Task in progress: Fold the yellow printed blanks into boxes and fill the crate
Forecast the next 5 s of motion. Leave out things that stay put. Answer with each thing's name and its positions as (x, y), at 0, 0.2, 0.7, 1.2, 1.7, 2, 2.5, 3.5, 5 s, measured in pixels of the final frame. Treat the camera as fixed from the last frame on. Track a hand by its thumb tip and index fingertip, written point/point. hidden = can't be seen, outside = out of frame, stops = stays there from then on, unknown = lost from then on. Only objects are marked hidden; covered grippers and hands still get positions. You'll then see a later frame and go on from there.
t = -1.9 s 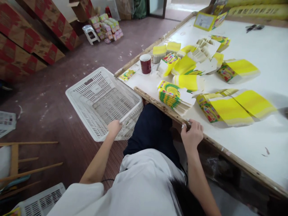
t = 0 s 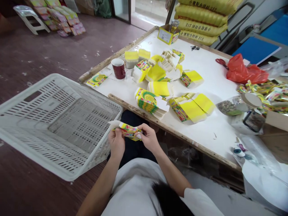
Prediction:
yellow printed box 1: (126, 130) (128, 131) (141, 137) (137, 137) (137, 134) (138, 132) (86, 122) (84, 129) (84, 129)
yellow printed box 2: hidden hidden hidden hidden hidden hidden (147, 97) (113, 133) (140, 138)
left hand: (118, 126)/(122, 127) (106, 126)/(119, 119) (141, 144)/(138, 128) (138, 142)/(134, 126) (137, 140)/(135, 127) (138, 139)/(134, 125) (109, 125)/(81, 117) (101, 129)/(114, 125) (137, 145)/(137, 131)
right hand: (133, 133)/(133, 133) (144, 130)/(138, 131) (142, 132)/(138, 124) (139, 138)/(134, 128) (142, 138)/(138, 135) (140, 136)/(140, 122) (155, 105)/(157, 100) (121, 148)/(122, 134) (140, 134)/(135, 127)

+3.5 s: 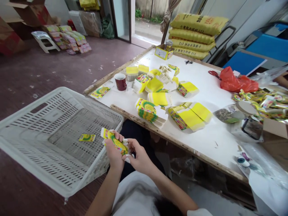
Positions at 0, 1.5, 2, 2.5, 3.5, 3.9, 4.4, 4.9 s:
yellow printed box 2: (115, 143) (141, 148) (139, 147) (136, 145) (95, 143) stops
yellow printed box 3: hidden hidden hidden hidden (141, 113) (122, 141) (133, 136) (134, 135)
left hand: (104, 138)/(117, 135) (138, 155)/(138, 140) (138, 155)/(137, 138) (138, 153)/(132, 139) (112, 144)/(114, 127) (113, 142)/(123, 134) (132, 138)/(129, 130) (144, 142)/(131, 128)
right hand: (123, 158)/(124, 143) (141, 143)/(136, 136) (140, 148)/(137, 135) (142, 149)/(137, 147) (144, 128)/(149, 122) (129, 152)/(130, 142) (139, 143)/(133, 142) (140, 145)/(134, 134)

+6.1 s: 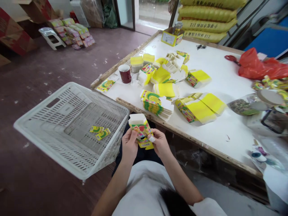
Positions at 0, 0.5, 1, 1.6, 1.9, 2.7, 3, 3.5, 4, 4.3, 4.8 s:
yellow printed box 3: (141, 131) (135, 130) (140, 131) (148, 140) (151, 139) (146, 138) (143, 138) (141, 137) (145, 136) (145, 135) (100, 133)
left hand: (134, 130)/(137, 128) (135, 130)/(134, 128) (136, 132)/(135, 129) (149, 155)/(145, 133) (151, 148)/(147, 131) (143, 144)/(143, 131) (143, 144)/(141, 133) (143, 143)/(139, 130) (146, 141)/(142, 130) (148, 141)/(143, 130) (112, 127)/(89, 120)
right hand: (146, 138)/(146, 135) (145, 134)/(145, 136) (147, 135)/(146, 136) (151, 142)/(145, 141) (153, 135)/(149, 127) (152, 140)/(145, 129) (150, 143)/(144, 138) (148, 143)/(143, 133) (149, 139)/(150, 122) (149, 133)/(148, 121) (157, 105)/(159, 102)

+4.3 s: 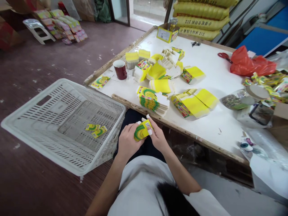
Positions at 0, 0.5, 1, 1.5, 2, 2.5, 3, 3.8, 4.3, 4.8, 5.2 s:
yellow printed box 3: (143, 130) (97, 128) (102, 135) stops
yellow printed box 4: hidden (147, 94) (150, 92) (124, 126) (133, 124) (135, 127) (137, 137) (140, 133) (136, 130) (138, 133) (140, 134)
left hand: (146, 135)/(140, 125) (109, 123)/(85, 116) (136, 129)/(132, 119) (111, 124)/(124, 120) (120, 121)/(131, 121) (129, 121)/(129, 121) (142, 144)/(137, 123) (138, 137)/(137, 126) (137, 136)/(132, 125) (140, 138)/(135, 127) (141, 141)/(138, 129)
right hand: (147, 128)/(145, 116) (154, 100)/(156, 98) (155, 103)/(159, 99) (132, 139)/(137, 136) (136, 132)/(138, 128) (142, 129)/(142, 131) (145, 135)/(139, 138) (144, 128)/(140, 128) (147, 129)/(143, 129) (142, 128)/(134, 124) (139, 134)/(133, 125)

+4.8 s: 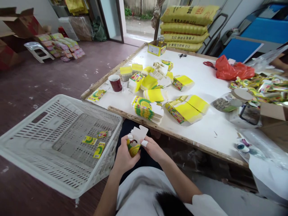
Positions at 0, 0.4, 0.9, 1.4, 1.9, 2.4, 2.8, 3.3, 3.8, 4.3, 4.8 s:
yellow printed box 4: (135, 144) (138, 145) (138, 140) (136, 141) (99, 127) (105, 127) stops
yellow printed box 5: hidden hidden hidden hidden (144, 104) (143, 103) (116, 138) (119, 140) (128, 137) (136, 145) (133, 139)
left hand: (138, 149)/(132, 138) (139, 152)/(135, 139) (135, 146)/(133, 135) (138, 147)/(132, 136) (107, 134)/(81, 134) (114, 136)/(103, 132) (102, 144)/(118, 128) (102, 142)/(118, 134) (122, 134)/(122, 133) (138, 157)/(133, 133) (141, 148)/(129, 131)
right hand: (138, 139)/(131, 135) (136, 145)/(130, 135) (143, 141)/(138, 128) (142, 147)/(139, 140) (150, 114)/(151, 111) (148, 109)/(152, 107) (130, 147)/(132, 141) (127, 148)/(129, 141) (137, 139)/(135, 139) (141, 145)/(135, 149) (143, 139)/(145, 135)

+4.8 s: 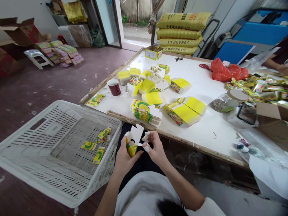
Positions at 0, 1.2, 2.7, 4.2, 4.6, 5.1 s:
yellow printed box 5: (133, 143) (137, 148) (98, 140) stops
yellow printed box 6: hidden hidden (142, 107) (127, 158) (132, 145) (134, 146)
left hand: (141, 152)/(129, 135) (142, 154)/(138, 141) (123, 141)/(113, 134) (119, 158)/(119, 134) (139, 151)/(132, 137) (140, 151)/(131, 137)
right hand: (142, 143)/(145, 139) (141, 149)/(133, 139) (148, 113)/(150, 109) (141, 148)/(134, 154) (142, 144)/(136, 144) (142, 140)/(143, 136)

